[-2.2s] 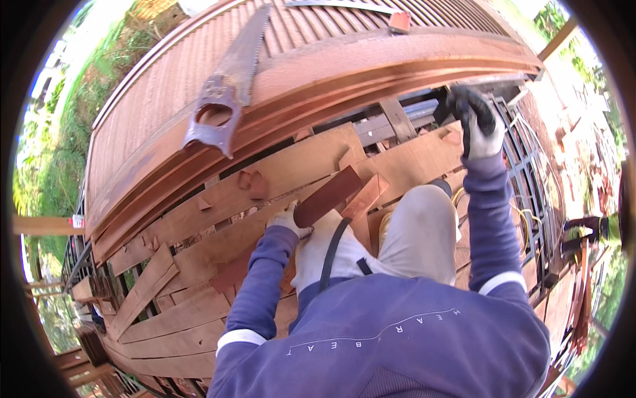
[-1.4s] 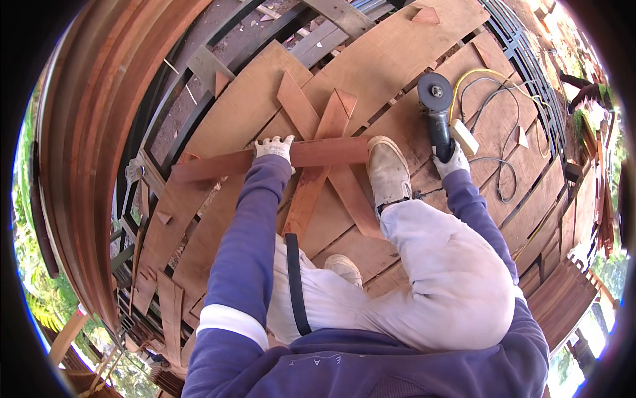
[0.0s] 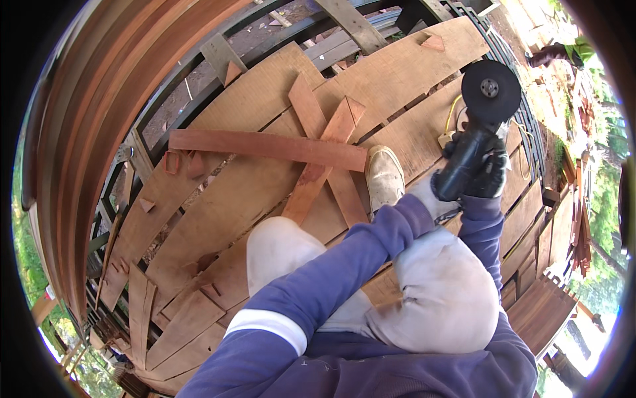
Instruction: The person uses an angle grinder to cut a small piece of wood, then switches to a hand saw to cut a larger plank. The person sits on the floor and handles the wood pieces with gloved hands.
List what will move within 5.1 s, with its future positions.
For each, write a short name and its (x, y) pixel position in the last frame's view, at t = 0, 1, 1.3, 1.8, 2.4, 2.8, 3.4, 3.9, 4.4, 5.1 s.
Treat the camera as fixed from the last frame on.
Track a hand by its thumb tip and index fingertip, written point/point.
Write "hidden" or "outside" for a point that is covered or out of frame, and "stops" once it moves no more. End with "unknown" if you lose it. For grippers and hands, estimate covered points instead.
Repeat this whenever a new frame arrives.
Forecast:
black angle grinder: (473, 141) (446, 153) (450, 164) (431, 158) (408, 174) (407, 183) stops
left hand: (461, 205)/(453, 181) (438, 215)/(430, 193) (440, 227)/(431, 199) (433, 217)/(420, 193) (318, 154)/(296, 125) (320, 163)/(305, 131) unknown
right hand: (496, 144)/(468, 128) (473, 148)/(441, 142) (478, 159)/(442, 153) (451, 144)/(424, 146) (397, 184)/(403, 170) (397, 199)/(402, 181) (399, 197)/(403, 183) (397, 198)/(402, 184) (402, 197)/(405, 182) (397, 195)/(403, 178)

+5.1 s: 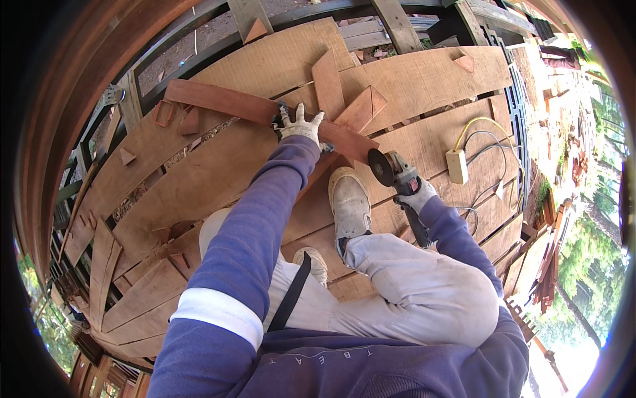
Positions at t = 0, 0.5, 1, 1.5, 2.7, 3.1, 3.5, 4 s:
black angle grinder: (405, 185) (405, 182) (403, 178) (403, 177) (404, 179) (398, 166) (397, 164) (394, 157)
right hand: (395, 199)/(403, 183) (394, 196)/(402, 181) (393, 192)/(401, 179) (393, 191)/(402, 177) (392, 192)/(400, 179) (389, 179)/(397, 168) (387, 176)/(395, 164) (383, 169)/(392, 158)

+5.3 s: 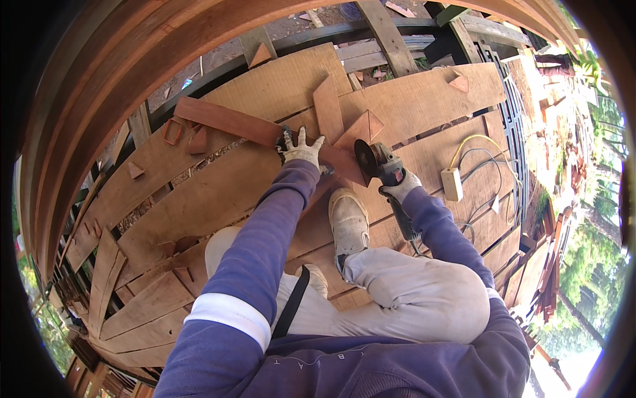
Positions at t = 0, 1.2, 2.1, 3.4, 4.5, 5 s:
black angle grinder: (391, 176) (400, 202) (390, 177) (401, 203) (391, 180) (390, 175)
right hand: (381, 190)/(390, 179) (391, 217)/(401, 201) (379, 192)/(390, 180) (391, 219)/(403, 201) (381, 195)/(391, 185) (378, 189)/(388, 180)

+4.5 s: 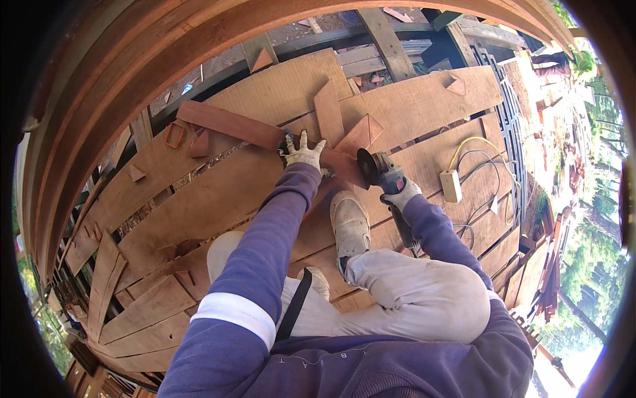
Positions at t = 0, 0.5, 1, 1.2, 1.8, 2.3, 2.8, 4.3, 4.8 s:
black angle grinder: (392, 183) (390, 178) (394, 189) (397, 195) (394, 192) (391, 182) (400, 203) (402, 158) (416, 145)
right hand: (382, 197)/(391, 187) (379, 192)/(388, 182) (385, 205)/(395, 192) (387, 210)/(398, 195) (386, 207)/(395, 194) (382, 197)/(391, 186) (390, 220)/(401, 203) (393, 164)/(399, 162) (407, 153)/(416, 155)

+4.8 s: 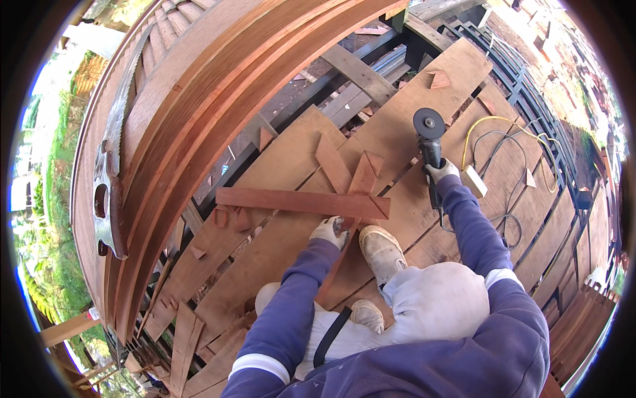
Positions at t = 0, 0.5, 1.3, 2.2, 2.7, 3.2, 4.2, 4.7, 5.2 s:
reddish wooden plank: (302, 202) (299, 202) (301, 196) (322, 211) (124, 244) (116, 186) (129, 174) (123, 184) (121, 189)
black angle grinder: (431, 154) (435, 150) (420, 225) stops
hand saw with brown handle: (113, 144) (113, 144) (123, 157) hidden hidden outside (263, 322) (309, 325) (270, 304)
left hand: (346, 232)/(340, 219) (348, 234)/(341, 221) (349, 188)/(336, 177) (366, 222)/(360, 181) (144, 295)/(81, 203) (126, 206)/(116, 137) (133, 131)/(136, 128) (125, 142)/(129, 141) (123, 144)/(128, 144)
right hand: (424, 166)/(436, 164) (432, 177)/(452, 158) (187, 189)/(160, 183) unknown

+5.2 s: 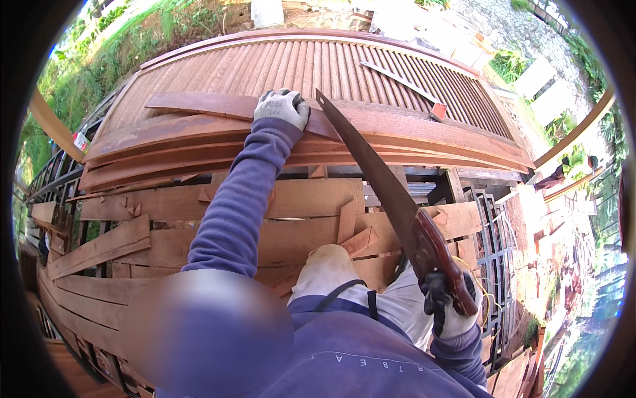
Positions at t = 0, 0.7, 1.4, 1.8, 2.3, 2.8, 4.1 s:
hand saw with brown handle: (399, 209) (415, 226) (386, 186) (379, 176) (380, 179) (382, 170) (363, 189)
right hand: (444, 285)/(438, 279) (454, 302)/(452, 294) (421, 266)/(422, 258) (414, 259)/(412, 250) (415, 258)/(416, 249) (417, 245)/(416, 240) (406, 264)/(409, 256)

